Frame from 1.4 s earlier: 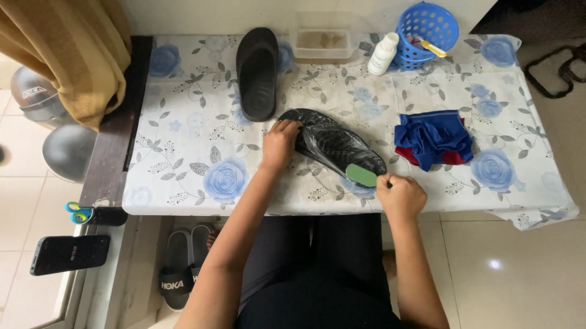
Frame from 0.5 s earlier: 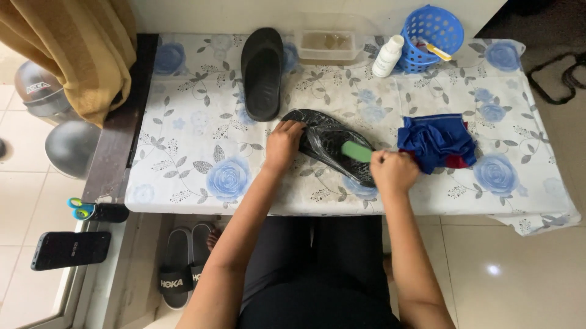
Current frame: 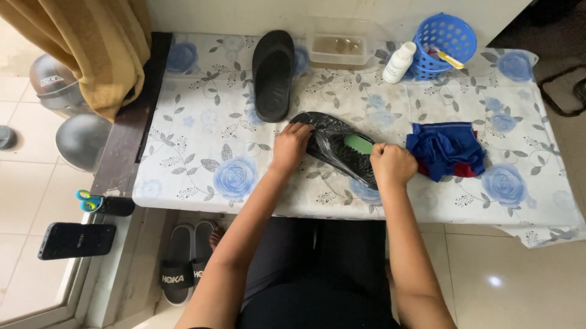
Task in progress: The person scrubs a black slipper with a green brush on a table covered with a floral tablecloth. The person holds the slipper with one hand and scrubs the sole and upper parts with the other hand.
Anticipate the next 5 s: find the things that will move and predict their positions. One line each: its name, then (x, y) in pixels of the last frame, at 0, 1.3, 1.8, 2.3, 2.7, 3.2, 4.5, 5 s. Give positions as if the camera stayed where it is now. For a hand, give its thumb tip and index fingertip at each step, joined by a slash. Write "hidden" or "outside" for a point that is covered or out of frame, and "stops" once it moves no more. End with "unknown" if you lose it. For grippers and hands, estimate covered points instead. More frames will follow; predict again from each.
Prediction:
soapy black slipper: (338, 147) (332, 146) (334, 148) (338, 150) (342, 152) (362, 149) (331, 116) (328, 115)
green scrub brush: (362, 146) (339, 152) (344, 158) (348, 160) (382, 167) (399, 167) (353, 39) (358, 42)
left hand: (309, 133)/(313, 130) (307, 132)/(310, 129) (308, 133)/(310, 129) (309, 134)/(311, 131) (310, 134)/(311, 130) (322, 148)/(319, 144) (330, 147)/(324, 144) (328, 144)/(320, 142)
right hand: (385, 147)/(387, 155) (343, 150)/(348, 164) (351, 152)/(358, 166) (359, 158)/(361, 173) (400, 175)/(400, 191) (423, 180)/(409, 193) (365, 40)/(365, 46) (362, 52)/(363, 47)

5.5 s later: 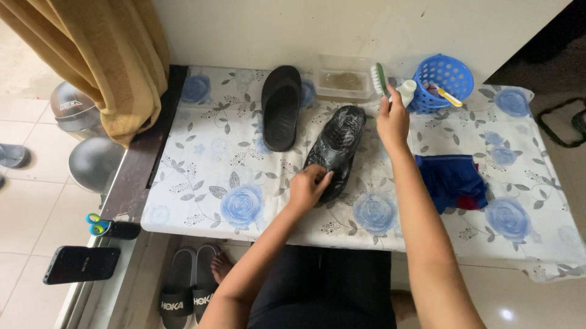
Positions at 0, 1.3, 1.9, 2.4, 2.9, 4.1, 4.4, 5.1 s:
soapy black slipper: (335, 151) (346, 160) stops
green scrub brush: (381, 81) (374, 162) (354, 168) (341, 180) (354, 166) (346, 172) (328, 190) (361, 164)
left hand: (331, 173)/(324, 174) (325, 169)/(321, 179) (323, 194)/(320, 183) (323, 197)/(322, 184) (321, 198)/(320, 186) (324, 198)/(323, 187) (319, 199)/(322, 187) (324, 199)/(325, 187)
right hand: (385, 98)/(388, 87) (391, 148)/(396, 169) (375, 155)/(380, 173) (362, 163)/(363, 174) (374, 149)/(375, 160) (363, 152)/(365, 164) (346, 167)/(350, 179) (379, 149)/(383, 163)

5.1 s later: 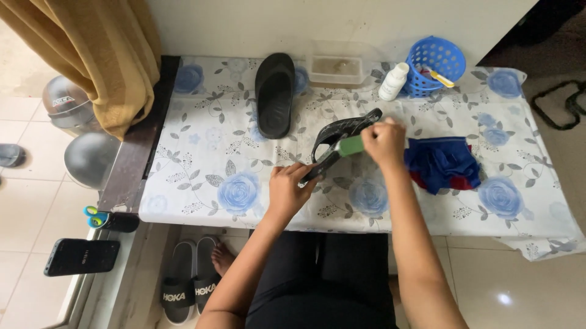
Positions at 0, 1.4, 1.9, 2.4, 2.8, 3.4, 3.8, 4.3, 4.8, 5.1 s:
green scrub brush: (353, 145) (362, 133) (356, 137) (340, 152) (344, 154) (328, 166) (325, 164) (354, 142) (358, 139) (352, 141)
right hand: (370, 129)/(374, 143) (377, 120)/(380, 135) (368, 116)/(373, 129) (358, 130)/(363, 143) (362, 132)/(365, 145) (342, 140)/(348, 151) (341, 137)/(346, 151) (373, 125)/(375, 140) (374, 121)/(377, 137) (366, 121)/(370, 133)

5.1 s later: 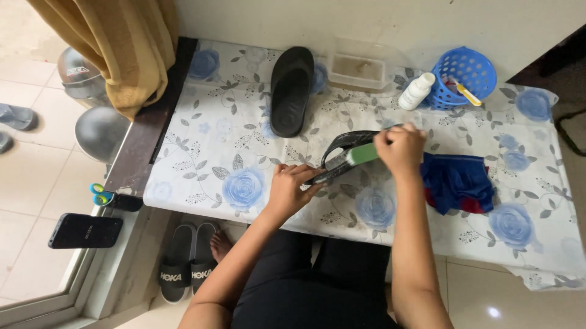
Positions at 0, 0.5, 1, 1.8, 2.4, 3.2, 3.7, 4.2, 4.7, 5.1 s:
green scrub brush: (365, 153) (380, 154) (355, 167) (363, 159) (323, 184) (321, 185) (332, 182) (357, 163) (377, 157) (366, 156)
right hand: (383, 134)/(385, 147) (403, 141)/(402, 157) (377, 149)/(378, 164) (386, 142)/(387, 158) (344, 160)/(347, 171) (341, 160)/(344, 172) (353, 157)/(356, 168) (379, 144)/(381, 160) (400, 145)/(400, 159) (390, 143)/(390, 158)

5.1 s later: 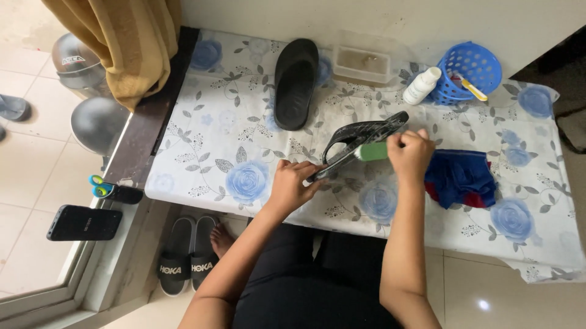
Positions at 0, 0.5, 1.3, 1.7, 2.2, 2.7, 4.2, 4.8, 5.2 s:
soapy black slipper: (354, 143) (354, 144) (357, 142) (359, 143) (355, 141) (354, 141) (353, 139) (358, 132) (367, 117)
green scrub brush: (375, 151) (377, 152) (379, 150) (381, 149) (370, 149) (349, 164) (377, 138) (363, 149) (375, 111)
left hand: (322, 183)/(325, 170) (326, 183)/(327, 170) (328, 180)/(328, 168) (325, 182)/(326, 170) (326, 183)/(328, 170) (328, 181)/(328, 169) (324, 177)/(323, 165) (327, 167)/(328, 155) (337, 126)/(337, 118)
right hand: (400, 138)/(400, 152) (400, 140)/(400, 154) (402, 137)/(401, 149) (405, 133)/(403, 148) (395, 131)/(394, 146) (368, 141)/(371, 154) (397, 119)/(399, 134) (382, 126)/(387, 142) (397, 92)/(396, 109)

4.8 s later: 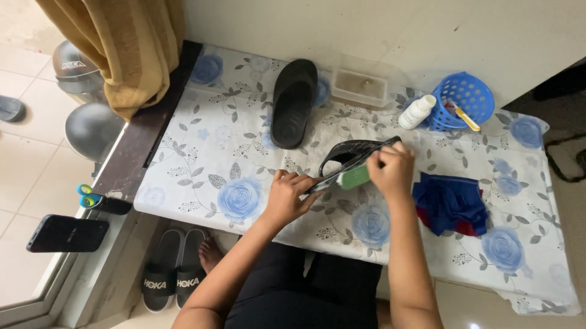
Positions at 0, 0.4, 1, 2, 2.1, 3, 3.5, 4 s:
soapy black slipper: (352, 160) (361, 145) (360, 131) (364, 131) (364, 127) (368, 125) (363, 129) (363, 124)
green scrub brush: (356, 176) (369, 138) (373, 140) (386, 138) (359, 141) (368, 137) (349, 148) (345, 148)
left hand: (320, 193)/(321, 181) (331, 153)/(331, 145) (332, 149)/(328, 142) (333, 149)/(331, 141) (333, 150)/(331, 142) stops
right hand: (375, 154)/(380, 171) (391, 121)/(390, 138) (399, 126)/(395, 139) (409, 127)/(406, 142) (382, 125)/(379, 139) (395, 124)/(391, 139) (372, 130)/(369, 143) (368, 129)/(367, 144)

